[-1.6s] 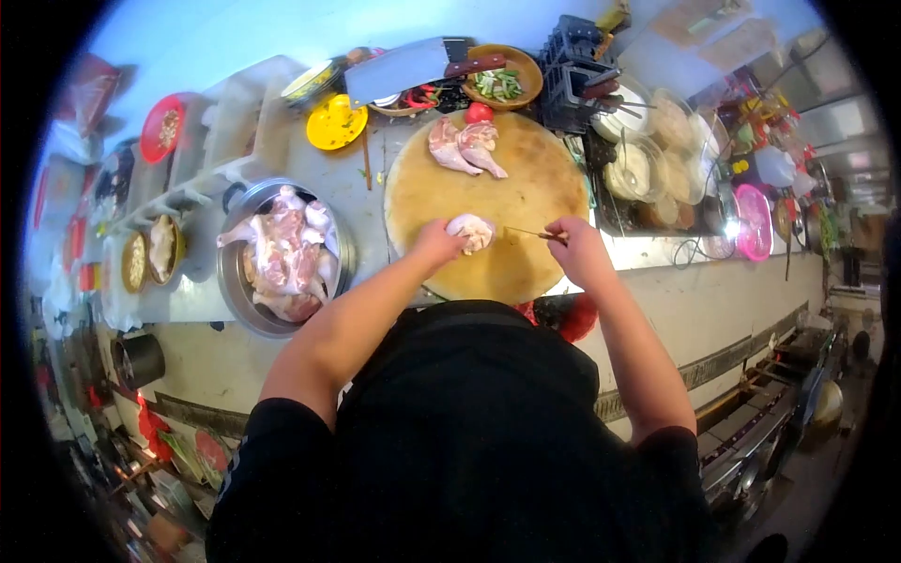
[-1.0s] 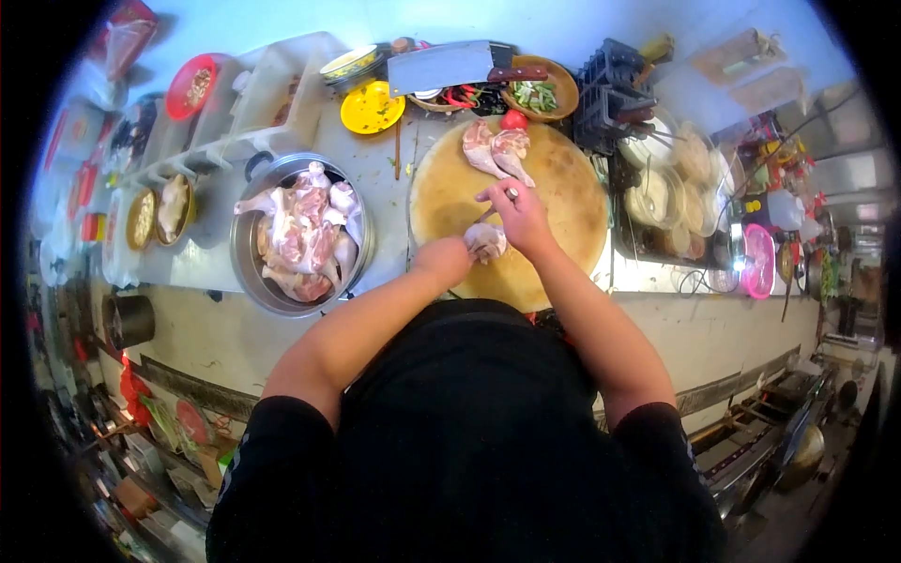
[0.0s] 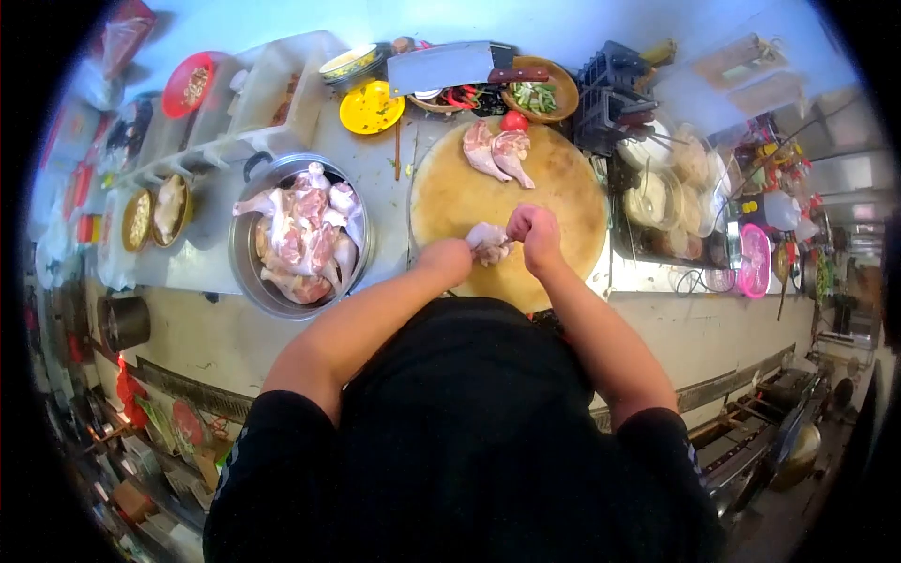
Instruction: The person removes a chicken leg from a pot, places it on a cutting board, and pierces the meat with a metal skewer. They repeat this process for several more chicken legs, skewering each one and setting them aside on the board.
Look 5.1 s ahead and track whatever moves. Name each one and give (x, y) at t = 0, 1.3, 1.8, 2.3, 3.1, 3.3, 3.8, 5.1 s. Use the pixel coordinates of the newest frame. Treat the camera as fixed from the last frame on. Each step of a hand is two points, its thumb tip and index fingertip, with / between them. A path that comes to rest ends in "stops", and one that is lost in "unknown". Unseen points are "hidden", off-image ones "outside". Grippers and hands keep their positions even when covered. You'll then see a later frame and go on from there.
thin metal skewer tool: (505, 242) (561, 269) hidden hidden (573, 283) (567, 272) (476, 241) (472, 248)
raw chicken leg: (487, 243) (533, 173) stops
raw chicken leg: (263, 207) (263, 207) (270, 220) (354, 229) (504, 251) (499, 251) (484, 255) (483, 260)
left hand: (472, 257)/(461, 263) (490, 186)/(480, 178) (262, 209)/(258, 198) (374, 203)/(378, 176) (468, 259)/(481, 247) (462, 262)/(462, 250) stops
right hand: (525, 210)/(528, 233) (591, 243)/(587, 263) (543, 260)/(542, 252) (582, 264)/(579, 270) (592, 256)/(580, 261) (593, 235)/(580, 248) (492, 214)/(490, 230) (489, 224)/(489, 246)

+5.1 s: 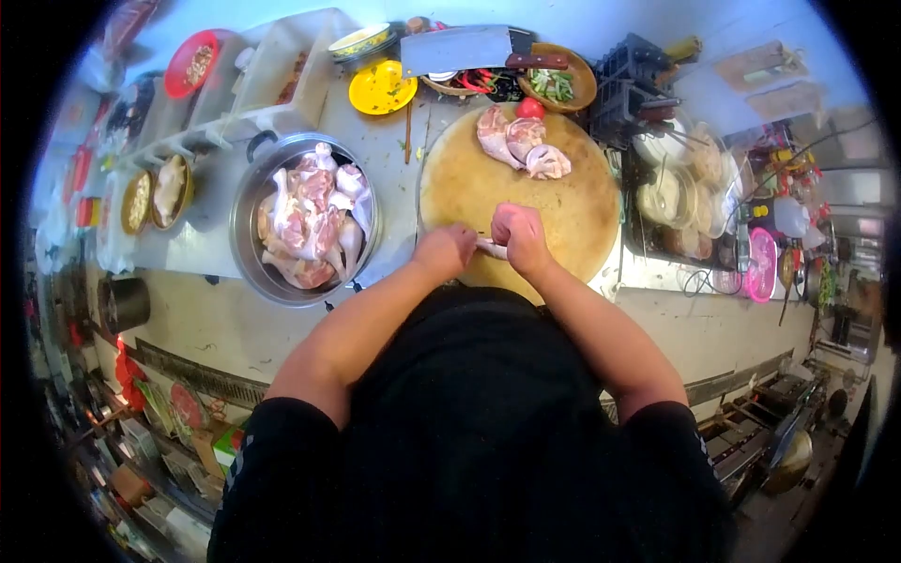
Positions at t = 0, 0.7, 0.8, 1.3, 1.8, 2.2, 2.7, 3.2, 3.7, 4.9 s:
thin metal skewer tool: (486, 238) (490, 239) (493, 239) (499, 238) (516, 246) (494, 247) (483, 255) (488, 252) (494, 252) (548, 244)
raw chicken leg: (494, 249) (496, 249) (499, 250) (500, 251) (508, 245) (495, 248) (517, 238) stops
right hand: (504, 214)/(503, 237) (511, 223)/(510, 244) (513, 225)/(513, 246) (521, 226)/(523, 246) (547, 231)/(549, 248) (518, 247)/(519, 261) (494, 274)/(498, 274) (502, 290)/(505, 286) (509, 289)/(514, 284) (588, 230)/(580, 241)

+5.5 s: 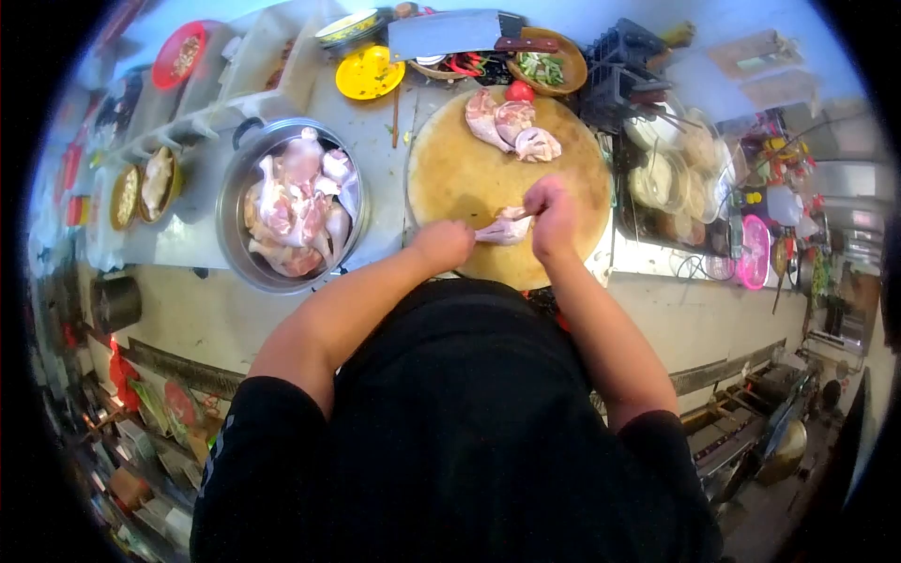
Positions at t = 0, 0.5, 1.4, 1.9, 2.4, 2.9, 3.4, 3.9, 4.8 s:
thin metal skewer tool: (524, 215) (527, 218) (538, 225) (537, 234) (535, 242) (571, 241) (532, 210) (504, 206) (485, 206)
raw chicken leg: (504, 228) (506, 227) (507, 230) (507, 230) (509, 232) (513, 229) (495, 212) (495, 216) (489, 216)
left hand: (468, 244)/(462, 242) (468, 246)/(460, 244) (468, 246)/(460, 244) (470, 245)/(460, 243) (469, 246)/(461, 245) (486, 247)/(480, 254) (461, 222)/(452, 216) stops
right hand: (547, 189)/(543, 202) (556, 191)/(546, 210) (567, 193)/(566, 211) (567, 198)/(562, 217) (566, 201)/(562, 221) (631, 209)/(623, 225) (577, 182)/(570, 204) (520, 170)/(522, 193) (500, 172)/(501, 195)

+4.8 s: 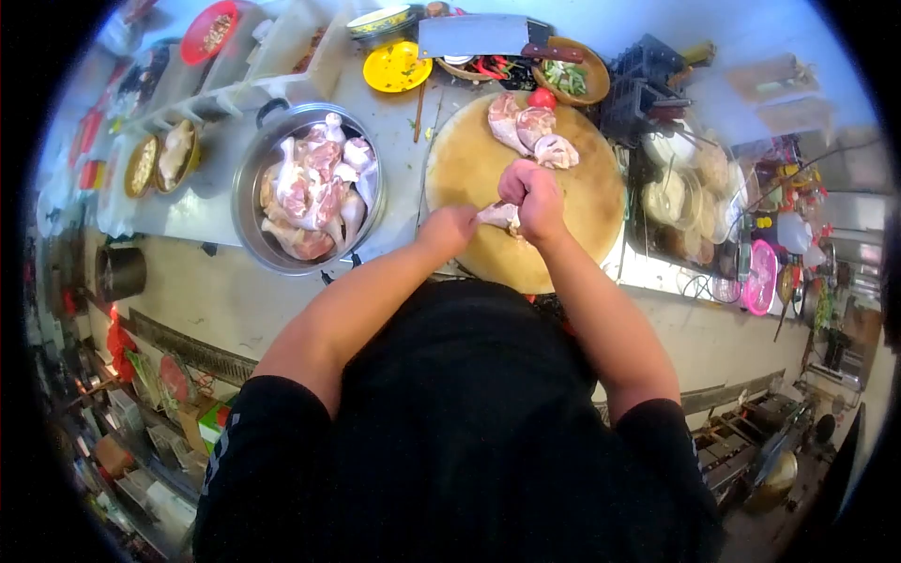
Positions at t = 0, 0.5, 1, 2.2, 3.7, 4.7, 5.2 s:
thin metal skewer tool: (501, 204) (507, 212) (520, 216) (587, 260) (582, 259) (574, 229) (514, 202)
raw chicken leg: (503, 217) (503, 218) (508, 217) (513, 220) (515, 110) stops
raw chicken leg: (291, 175) (291, 175) (291, 175) (291, 175) (287, 154) (518, 207) (501, 211)
left hand: (477, 220)/(470, 218) (477, 221)/(471, 220) (476, 222)/(471, 221) (490, 238)/(485, 231) (304, 142)/(294, 147) (488, 233)/(495, 219) (480, 233)/(472, 228)
right hand: (519, 172)/(518, 195) (535, 180)/(532, 204) (542, 188)/(541, 210) (627, 236)/(620, 253) (623, 228)/(617, 245) (618, 209)/(608, 222) (541, 169)/(526, 186)

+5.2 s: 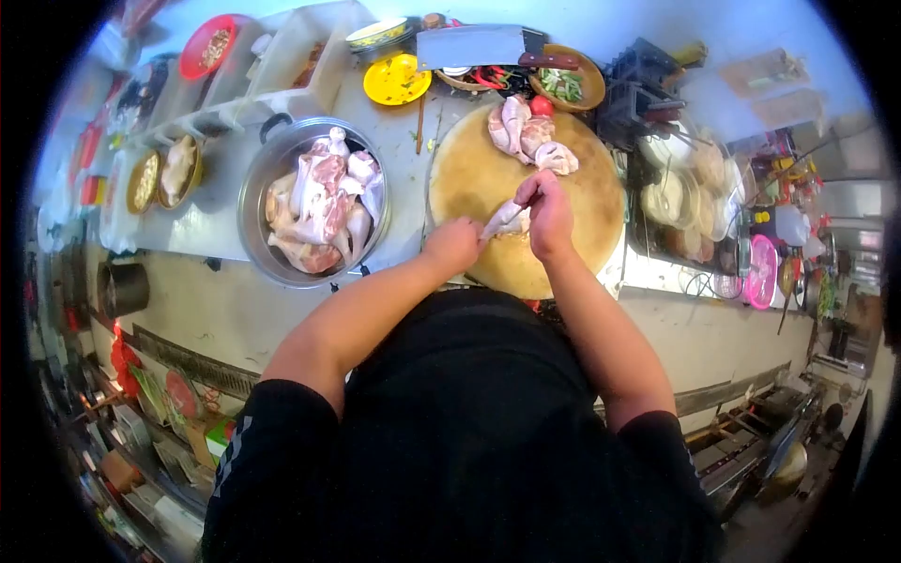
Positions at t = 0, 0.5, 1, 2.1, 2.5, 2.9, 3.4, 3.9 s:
thin metal skewer tool: (518, 210) (544, 250) (543, 246) (529, 237) (536, 240) (545, 241) (526, 245) (521, 244)
raw chicken leg: (505, 220) (509, 226) (517, 230) stops
left hand: (485, 242)/(477, 237) (500, 275)/(499, 267) (500, 237)/(509, 217) stops
right hand: (543, 177)/(530, 194) (566, 255)/(567, 252) (567, 268)/(562, 258) (554, 255)/(551, 258) (562, 257)/(559, 260) (574, 264)/(569, 262) (555, 267)/(554, 264) (545, 267)/(547, 269)

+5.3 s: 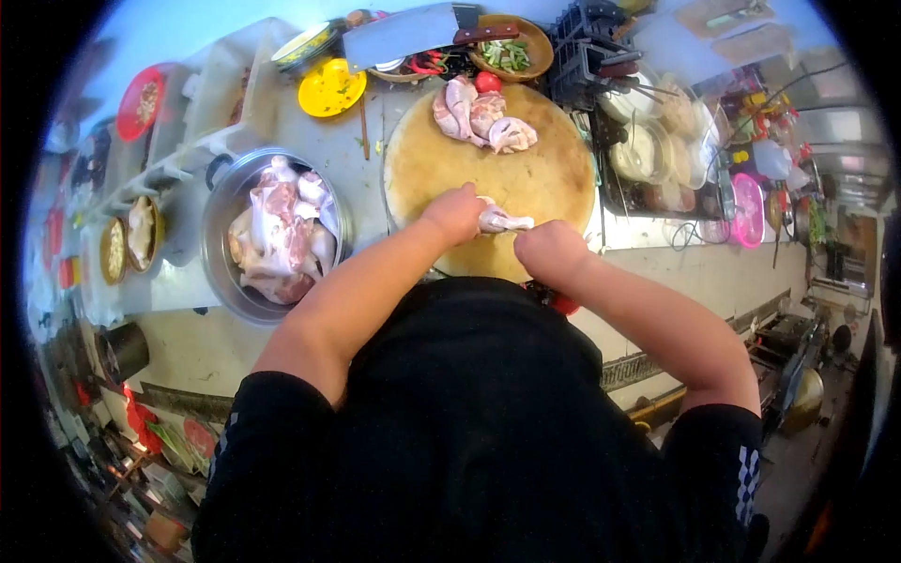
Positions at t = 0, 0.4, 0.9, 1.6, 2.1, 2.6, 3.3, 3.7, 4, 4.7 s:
thin metal skewer tool: (508, 231) (539, 234) (588, 228) (512, 225) (465, 219) (460, 219) (456, 217) (471, 197) (469, 193) (478, 189)
raw chicken leg: (493, 217) (494, 217) (518, 185) (482, 201) (470, 206) (468, 211) (472, 212) (477, 204) stops
left hand: (474, 228)/(478, 215) (474, 230)/(478, 211) (514, 197)/(508, 195) (450, 220)/(449, 211) (455, 235)/(445, 230) (450, 241)/(452, 228) (448, 240)/(450, 233) stops
right hand: (537, 258)/(537, 258) (568, 256)/(563, 251) (604, 257)/(601, 244) (544, 239)/(531, 233) (479, 196)/(474, 185) (476, 193)/(478, 185) (467, 169)/(463, 193) (486, 158)/(482, 180) (487, 156)/(478, 180) (499, 147)/(494, 169)

